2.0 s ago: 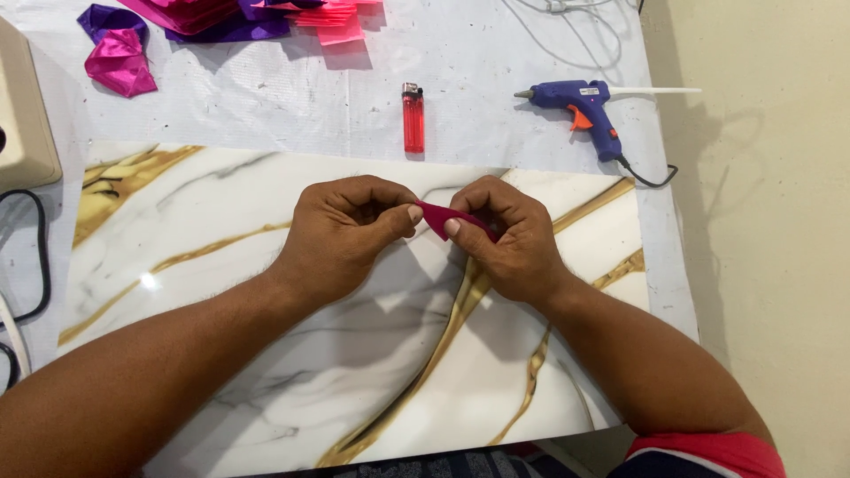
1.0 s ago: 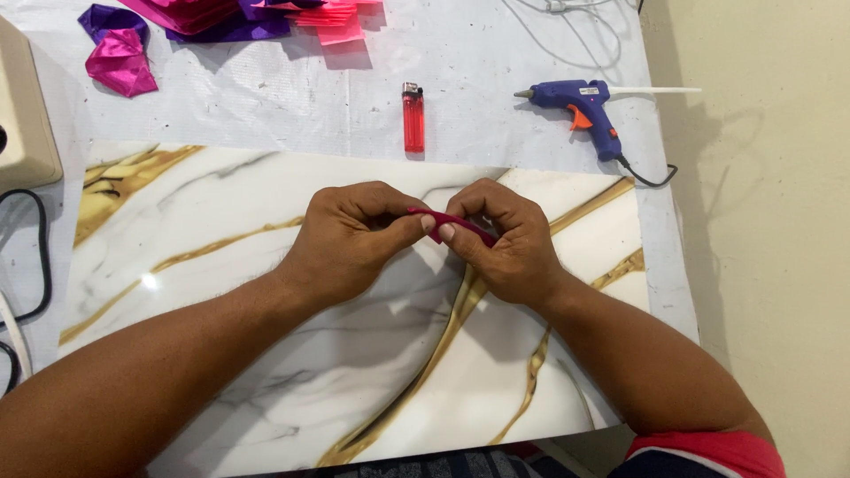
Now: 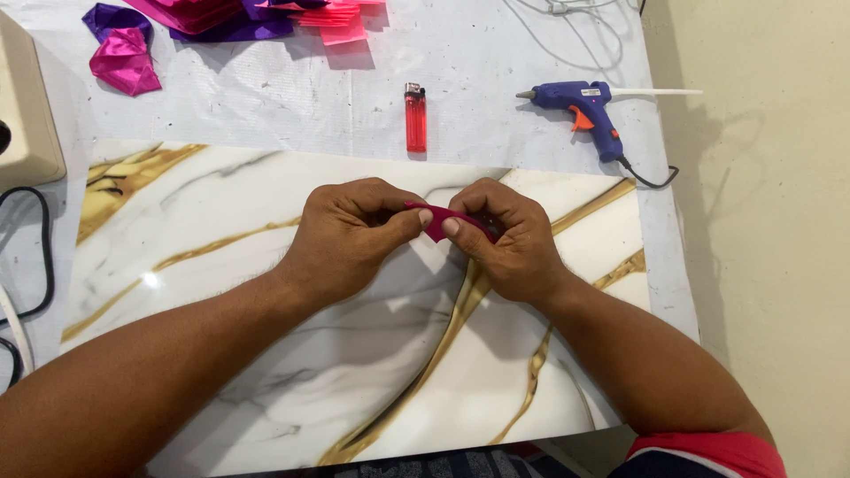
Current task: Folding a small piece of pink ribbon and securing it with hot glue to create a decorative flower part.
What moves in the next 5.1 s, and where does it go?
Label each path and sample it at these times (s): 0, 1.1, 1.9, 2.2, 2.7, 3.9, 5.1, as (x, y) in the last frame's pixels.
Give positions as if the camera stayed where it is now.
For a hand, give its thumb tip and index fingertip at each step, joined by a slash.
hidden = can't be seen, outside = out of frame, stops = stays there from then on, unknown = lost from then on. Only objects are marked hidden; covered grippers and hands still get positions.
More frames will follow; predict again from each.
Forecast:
small magenta satin ribbon piece: (446, 219) (440, 220) (446, 224) (443, 209) (433, 195) (430, 203) (419, 195)
left hand: (429, 213)/(435, 205) (435, 226)/(436, 215) (435, 215)/(440, 209) (422, 198)/(425, 192) (408, 183)/(410, 178) (413, 182)/(416, 178) (435, 217)/(430, 197)
right hand: (450, 218)/(452, 223) (448, 218)/(448, 217) (447, 215)/(446, 211) (456, 211)/(454, 186) (480, 228)/(473, 197) (449, 240)/(454, 234) (445, 230)/(453, 193)

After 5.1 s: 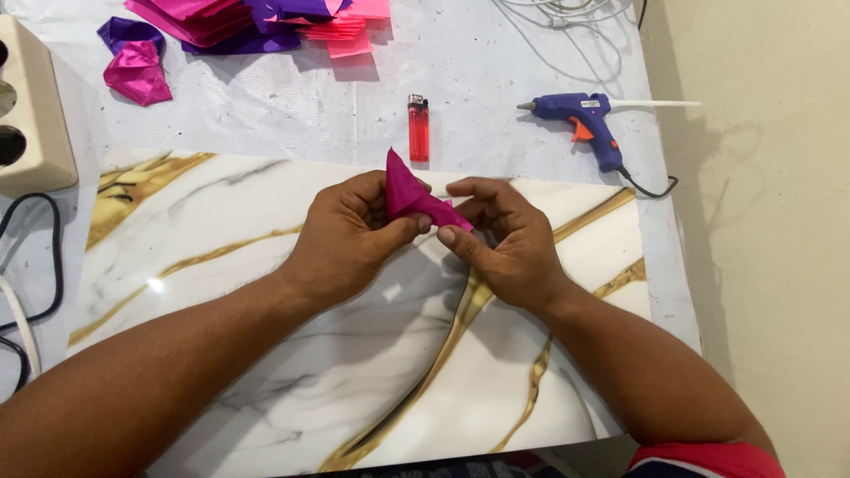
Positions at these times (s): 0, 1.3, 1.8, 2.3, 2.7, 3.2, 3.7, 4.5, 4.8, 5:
small magenta satin ribbon piece: (417, 198) (401, 185) (398, 182) (399, 183) (398, 183) (400, 183) (414, 200) (425, 171) (418, 166) (418, 167)
left hand: (433, 220)/(428, 200) (417, 207)/(408, 190) (419, 202)/(409, 188) (418, 205)/(408, 191) (416, 204)/(407, 194) (417, 207)/(409, 195) (430, 220)/(424, 205) (430, 227)/(418, 193) (423, 210)/(431, 200) (422, 209)/(428, 192)
right hand: (442, 232)/(451, 197) (445, 226)/(446, 216) (449, 216)/(446, 220) (438, 232)/(447, 207) (442, 220)/(446, 217) (443, 219)/(445, 224) (443, 223)/(442, 216) (450, 208)/(452, 208) (445, 209)/(447, 210) (443, 211)/(445, 211)

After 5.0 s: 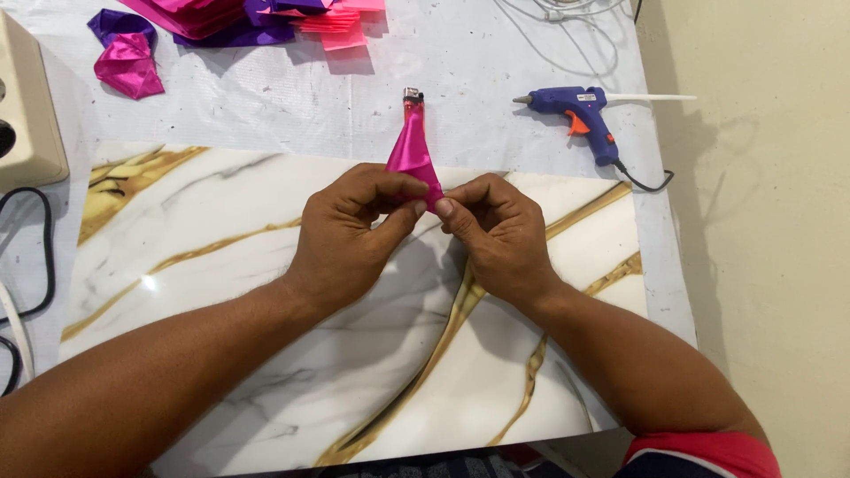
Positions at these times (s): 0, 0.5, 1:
small magenta satin ribbon piece: (414, 161) (415, 162) (416, 194)
left hand: (419, 204)/(425, 186) (420, 205)/(413, 192) (392, 186)/(394, 178)

